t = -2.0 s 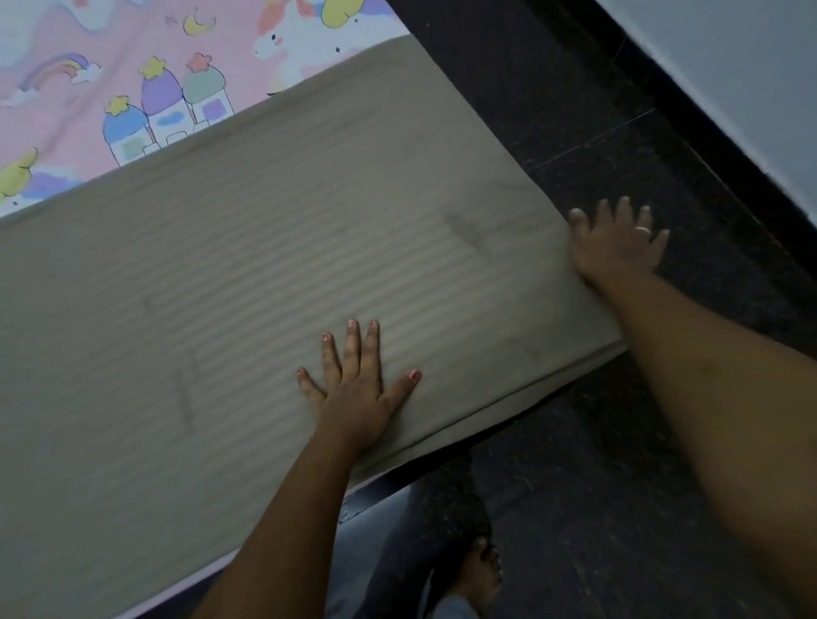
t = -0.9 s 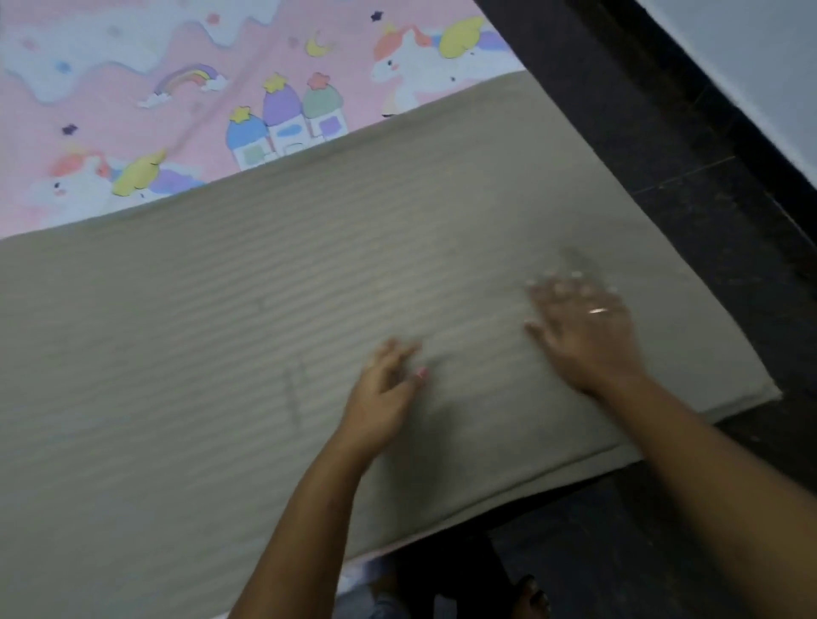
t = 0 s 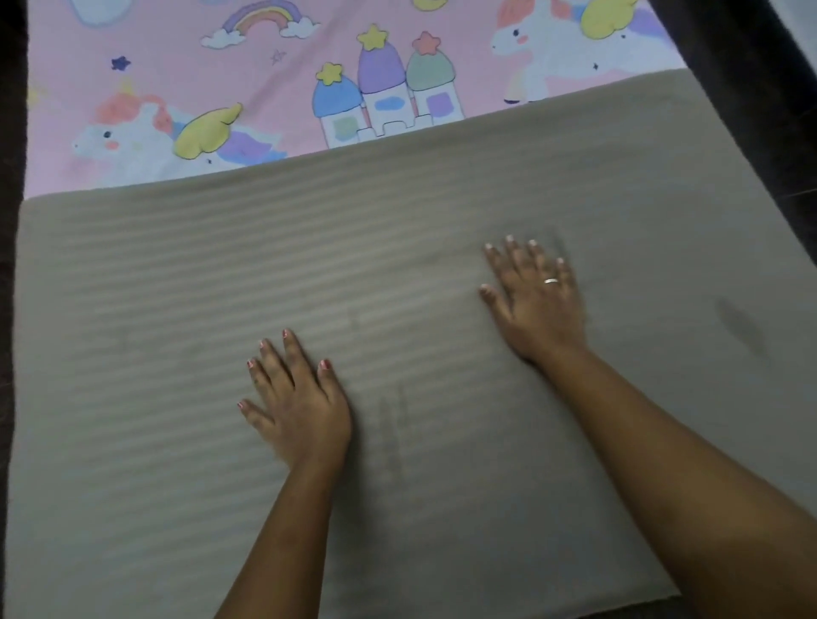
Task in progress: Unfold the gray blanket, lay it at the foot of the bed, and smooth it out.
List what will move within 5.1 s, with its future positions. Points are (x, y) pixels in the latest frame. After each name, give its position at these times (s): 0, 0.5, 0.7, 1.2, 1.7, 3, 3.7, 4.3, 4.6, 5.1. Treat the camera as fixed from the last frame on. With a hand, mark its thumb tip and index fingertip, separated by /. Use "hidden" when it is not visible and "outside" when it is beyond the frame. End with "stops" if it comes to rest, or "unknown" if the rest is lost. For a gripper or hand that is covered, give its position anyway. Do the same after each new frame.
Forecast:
left hand: (320, 364)/(283, 333) (561, 275)/(514, 237) (589, 262)/(537, 216) (618, 235)/(563, 181) (651, 224)/(610, 178) (177, 543)/(169, 491) (76, 611)/(54, 561) (18, 499)/(16, 456) (6, 499)/(32, 464) (12, 503)/(33, 461)
right hand: (487, 287)/(493, 248) (575, 267)/(576, 229) (696, 219)/(711, 184) (582, 159)/(576, 124) (762, 178)/(751, 199) (241, 529)/(270, 463) (242, 458)/(296, 405) (278, 350)/(331, 324) (22, 394)/(46, 337) (98, 337)/(136, 291)

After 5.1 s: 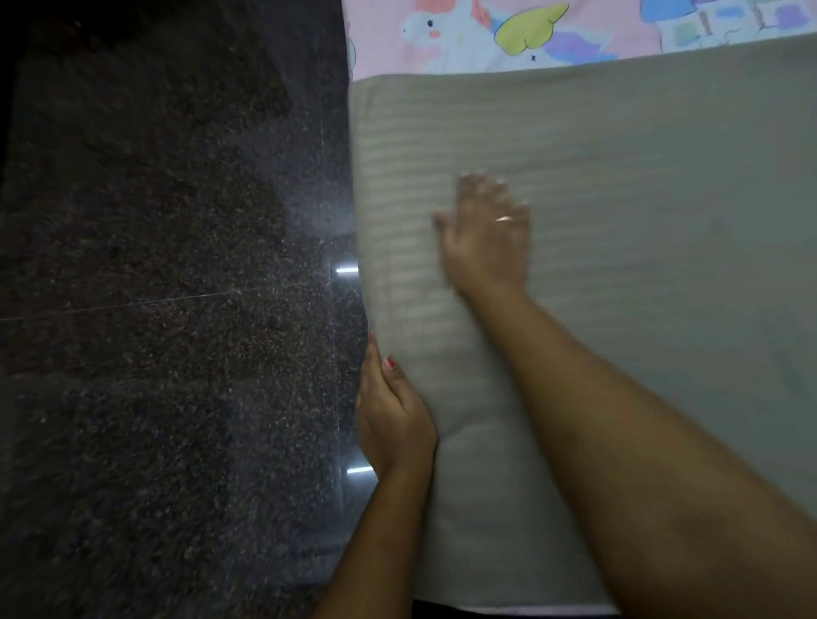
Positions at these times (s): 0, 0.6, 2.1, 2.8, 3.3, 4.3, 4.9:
left hand: (389, 362)/(370, 333) (396, 293)/(362, 267) (275, 502)/(320, 456) (288, 553)/(329, 513) (588, 457)/(559, 409) outside outside
right hand: (441, 218)/(472, 179) (656, 113)/(703, 102) (400, 382)/(410, 318) (374, 548)/(377, 469) (558, 432)/(538, 382) outside outside

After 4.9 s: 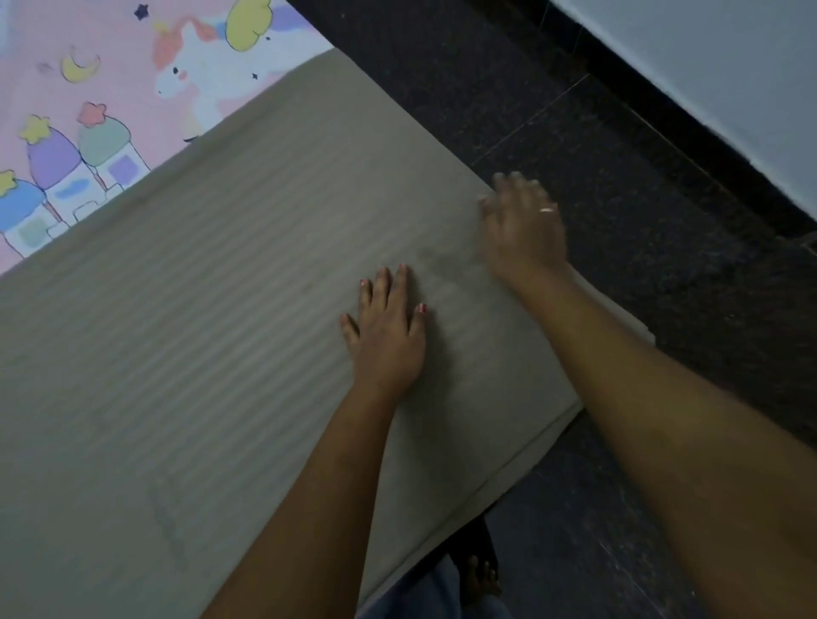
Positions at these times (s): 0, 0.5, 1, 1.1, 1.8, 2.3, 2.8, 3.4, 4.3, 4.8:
left hand: (418, 301)/(397, 261) (377, 183)/(326, 143) (378, 195)/(327, 147) (380, 191)/(327, 146) (361, 199)/(336, 166) (331, 254)/(318, 210) (296, 229)/(273, 183) (330, 211)/(303, 174) (563, 285)/(540, 237) (544, 375)/(534, 272)
right hand: (482, 204)/(499, 179) (467, 158)/(487, 184) (329, 104)/(371, 74) (338, 109)/(376, 80) (408, 235)/(414, 210) (390, 147)/(400, 111) (381, 108)/(391, 80) (348, 95)/(356, 63) (586, 283)/(575, 304) (636, 330)/(639, 288)

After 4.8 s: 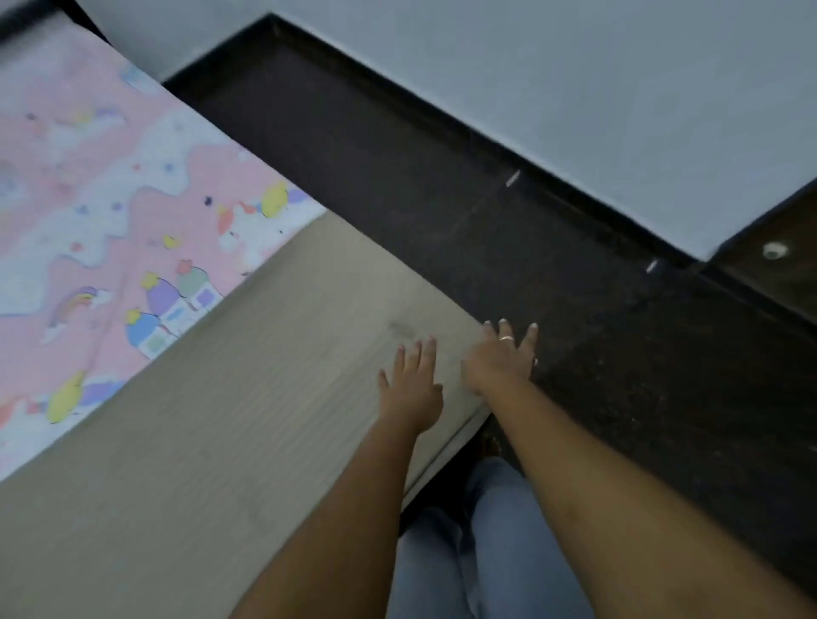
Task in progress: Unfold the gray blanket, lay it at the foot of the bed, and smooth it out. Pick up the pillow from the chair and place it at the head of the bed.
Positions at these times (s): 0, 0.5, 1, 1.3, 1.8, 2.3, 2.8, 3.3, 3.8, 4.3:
left hand: (436, 378)/(428, 333) (343, 249)/(282, 136) (502, 497)/(402, 337) unknown
right hand: (472, 352)/(482, 333) (384, 273)/(378, 175) (555, 459)/(537, 257) unknown

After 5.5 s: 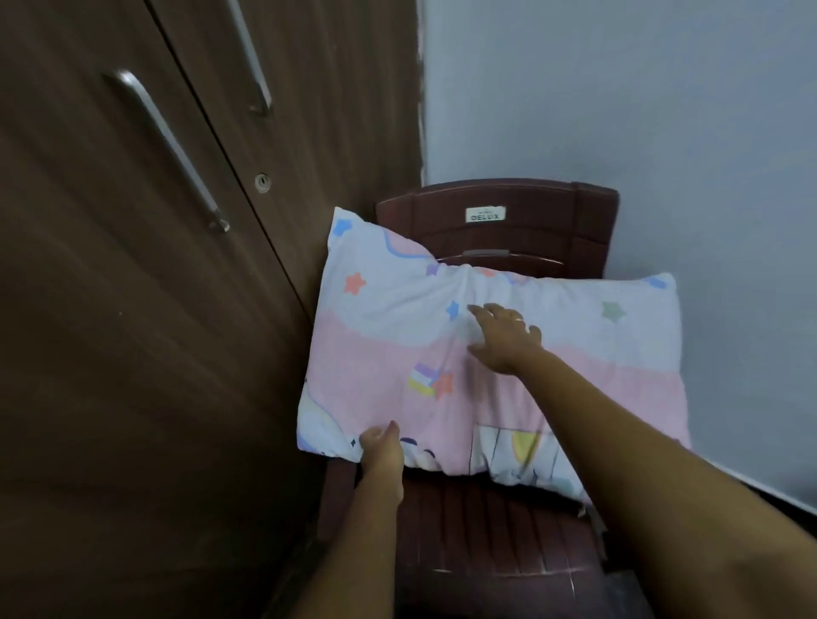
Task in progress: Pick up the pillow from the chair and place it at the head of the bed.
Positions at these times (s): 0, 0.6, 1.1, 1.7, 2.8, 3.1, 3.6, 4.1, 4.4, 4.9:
pink and white patterned pillow: (495, 376) (492, 379) (497, 366) outside hidden hidden hidden hidden outside outside
left hand: (391, 424)/(384, 430) (372, 396)/(386, 406) (374, 324)/(376, 306) (525, 468)/(508, 422) unknown
right hand: (467, 341)/(471, 302) (456, 304)/(489, 303) (583, 285)/(605, 302) outside unknown

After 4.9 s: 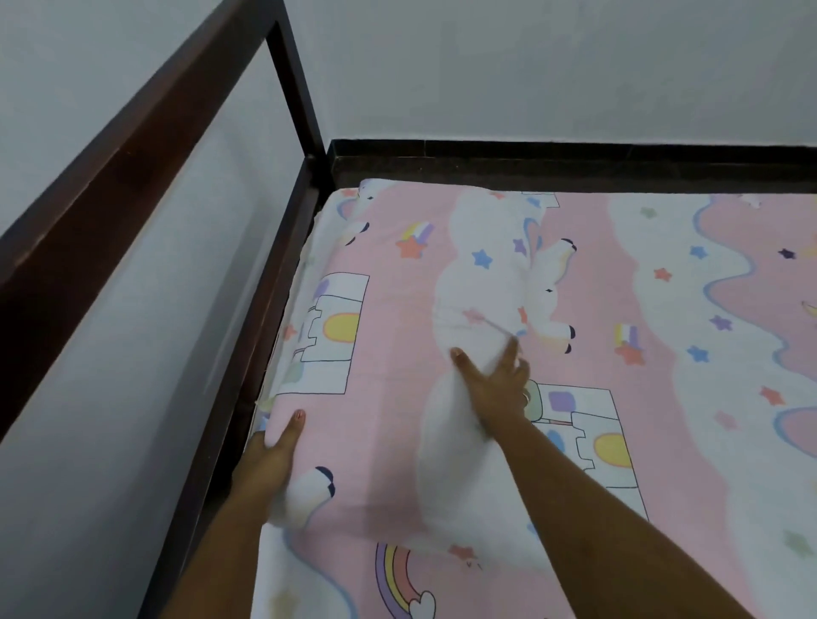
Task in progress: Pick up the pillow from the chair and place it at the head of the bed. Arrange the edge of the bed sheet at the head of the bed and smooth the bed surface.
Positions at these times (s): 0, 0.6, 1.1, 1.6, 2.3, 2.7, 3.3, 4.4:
pink and white patterned pillow: (406, 351) (387, 375) (378, 384) (390, 401) (480, 427) (480, 427) hidden hidden
left hand: (303, 402)/(290, 426) (251, 488)/(266, 489) (245, 438)/(250, 434) (354, 452)/(339, 403) (597, 452)/(583, 423) outside/(743, 586) outside outside
right hand: (449, 347)/(509, 336) (435, 366)/(488, 343) (446, 361)/(456, 338) (509, 379)/(501, 375) (650, 517)/(624, 505) outside outside outside

